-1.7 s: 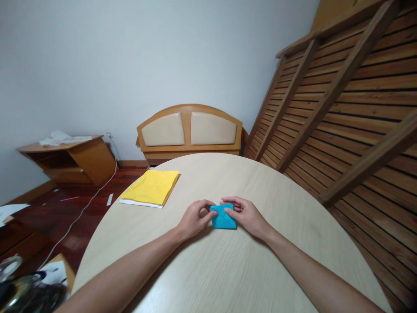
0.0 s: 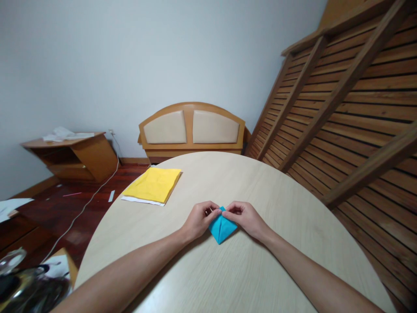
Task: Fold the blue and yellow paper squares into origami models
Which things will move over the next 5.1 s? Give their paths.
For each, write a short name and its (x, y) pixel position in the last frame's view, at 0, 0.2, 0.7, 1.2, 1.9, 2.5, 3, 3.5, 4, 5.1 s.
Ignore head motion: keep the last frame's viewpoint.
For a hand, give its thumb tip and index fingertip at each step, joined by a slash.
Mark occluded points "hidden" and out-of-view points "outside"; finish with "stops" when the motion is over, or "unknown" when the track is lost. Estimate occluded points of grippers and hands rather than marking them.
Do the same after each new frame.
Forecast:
blue origami paper: (222, 227) (221, 227) (222, 229) (223, 230) (219, 222) (220, 212) (216, 207) (219, 209) (220, 210) (223, 226)
left hand: (222, 210)/(222, 214) (223, 210)/(221, 214) (223, 211)/(220, 216) (223, 213)/(223, 214) (217, 205)/(216, 209) (213, 199)/(213, 203) (207, 195)/(208, 200) (211, 198)/(212, 202) (211, 198)/(211, 202) (219, 210)/(220, 214)

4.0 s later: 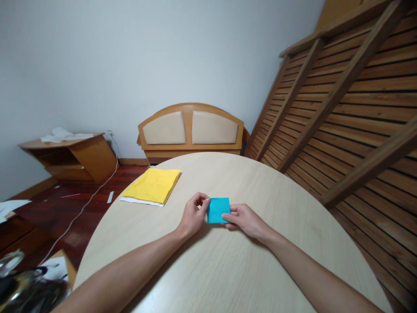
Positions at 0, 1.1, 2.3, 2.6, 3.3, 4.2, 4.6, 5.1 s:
blue origami paper: (219, 210) (222, 226) (216, 224) (220, 216) (221, 215) stops
left hand: (210, 198)/(210, 203) (218, 210)/(219, 214) (214, 211)/(214, 208) (216, 221)/(219, 220) (219, 229)/(219, 230) (215, 233)/(227, 228) (215, 233)/(226, 228) (214, 232)/(223, 231)
right hand: (219, 216)/(220, 220) (222, 214)/(222, 219) (219, 230)/(214, 231) (224, 225)/(216, 221) (223, 226)/(217, 221) (226, 225)/(219, 208) (225, 224)/(217, 207) (228, 218)/(221, 200)

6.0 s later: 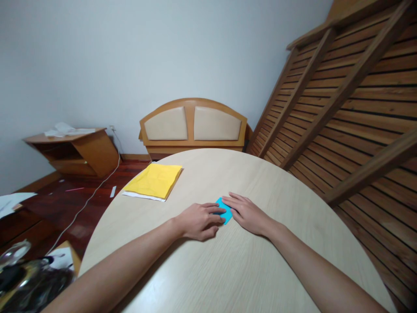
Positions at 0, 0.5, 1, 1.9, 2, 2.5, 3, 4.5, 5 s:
left hand: (217, 230)/(223, 226) (219, 223)/(226, 221) (220, 222)/(228, 221) (219, 224)/(227, 222) (219, 224)/(227, 223) (219, 221)/(228, 221) (219, 221)/(226, 219) (217, 208)/(220, 209) (218, 210)/(222, 212)
right hand: (230, 210)/(220, 201) (229, 215)/(219, 207) (226, 219)/(221, 206) (228, 215)/(222, 205) (230, 212)/(223, 204) (232, 213)/(221, 206) (228, 216)/(220, 202) (229, 211)/(222, 208) (230, 211)/(223, 208)

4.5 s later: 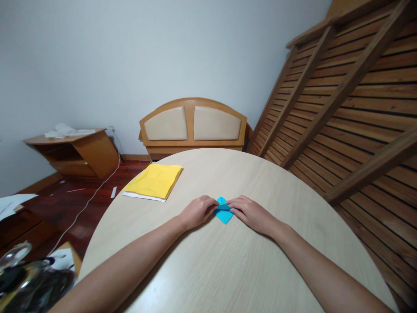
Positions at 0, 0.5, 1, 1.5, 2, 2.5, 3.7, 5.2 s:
left hand: (217, 208)/(220, 209) (218, 210)/(222, 212) (219, 214)/(223, 213) (218, 217)/(223, 217) (219, 220)/(223, 219) (219, 219)/(222, 219) (217, 209)/(222, 203) (217, 214)/(227, 211)
right hand: (229, 210)/(222, 208) (230, 210)/(223, 208) (231, 214)/(226, 215) (231, 217)/(226, 219) (232, 217)/(227, 217) (233, 218)/(229, 219) (229, 204)/(226, 204) (228, 212)/(221, 210)

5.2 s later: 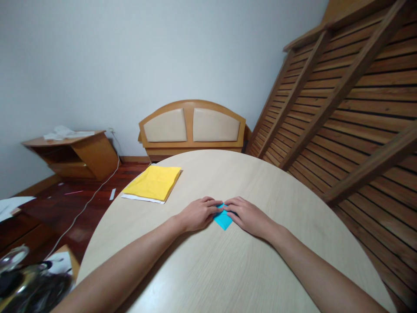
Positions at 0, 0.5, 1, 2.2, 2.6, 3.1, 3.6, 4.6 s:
left hand: (216, 215)/(226, 212) (218, 219)/(226, 213) (221, 225)/(228, 215) (213, 222)/(215, 225) (213, 219)/(222, 215) (217, 222)/(223, 217) (213, 218)/(215, 220) (216, 204)/(217, 206)
right hand: (227, 213)/(220, 211) (231, 218)/(223, 216) (234, 218)/(233, 218) (228, 226)/(225, 216) (228, 227)/(224, 216) (241, 219)/(226, 208) (235, 213)/(227, 212) (231, 204)/(228, 205)

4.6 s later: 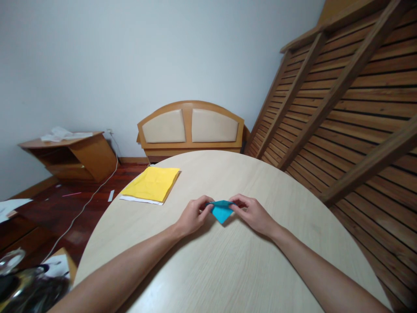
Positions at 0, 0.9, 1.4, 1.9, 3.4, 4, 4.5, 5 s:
left hand: (214, 205)/(216, 207) (210, 210)/(221, 208) (216, 209)/(221, 210) (218, 211)/(220, 210) (218, 212)/(216, 218) (219, 214)/(217, 218) (219, 208)/(216, 214) (218, 206)/(215, 210)
right hand: (229, 205)/(226, 206) (231, 209)/(222, 208) (227, 209)/(223, 204) (225, 209)/(223, 210) (222, 209)/(219, 209) (224, 207)/(220, 209) (221, 211)/(221, 215) (221, 212)/(220, 213)

